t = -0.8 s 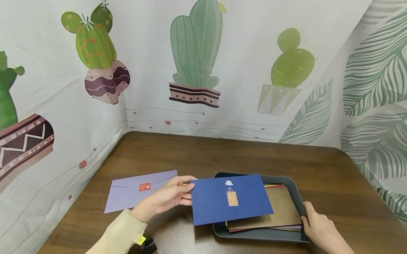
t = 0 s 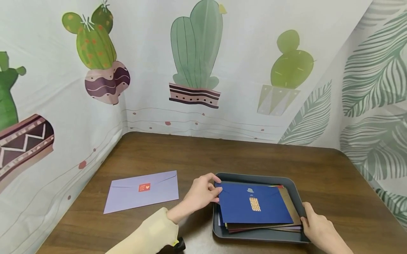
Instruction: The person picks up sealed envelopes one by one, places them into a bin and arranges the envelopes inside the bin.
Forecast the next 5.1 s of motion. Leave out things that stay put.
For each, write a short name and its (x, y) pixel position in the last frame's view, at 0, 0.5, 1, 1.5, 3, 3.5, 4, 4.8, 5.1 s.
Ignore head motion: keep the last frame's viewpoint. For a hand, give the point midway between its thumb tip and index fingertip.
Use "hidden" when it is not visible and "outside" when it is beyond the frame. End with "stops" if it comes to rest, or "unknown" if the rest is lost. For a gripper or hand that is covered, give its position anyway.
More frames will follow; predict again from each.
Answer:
lavender envelope with red sticker: (142, 191) (142, 191) (142, 191) (142, 191) (136, 181) (141, 181) (145, 186) (162, 187) (167, 187)
left hand: (217, 186) (215, 183) (167, 176) (128, 185) (110, 173) (113, 170) (116, 174) (132, 173) (136, 172)

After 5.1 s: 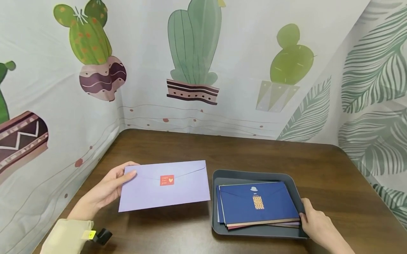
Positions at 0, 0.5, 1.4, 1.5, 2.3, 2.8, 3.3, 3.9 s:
lavender envelope with red sticker: (165, 186) (178, 185) (204, 191) (207, 191) (230, 197) (242, 200) (244, 201) (254, 198)
left hand: (134, 171) (145, 170) (168, 178) (171, 177) (196, 182) (209, 184) (207, 184) (216, 187)

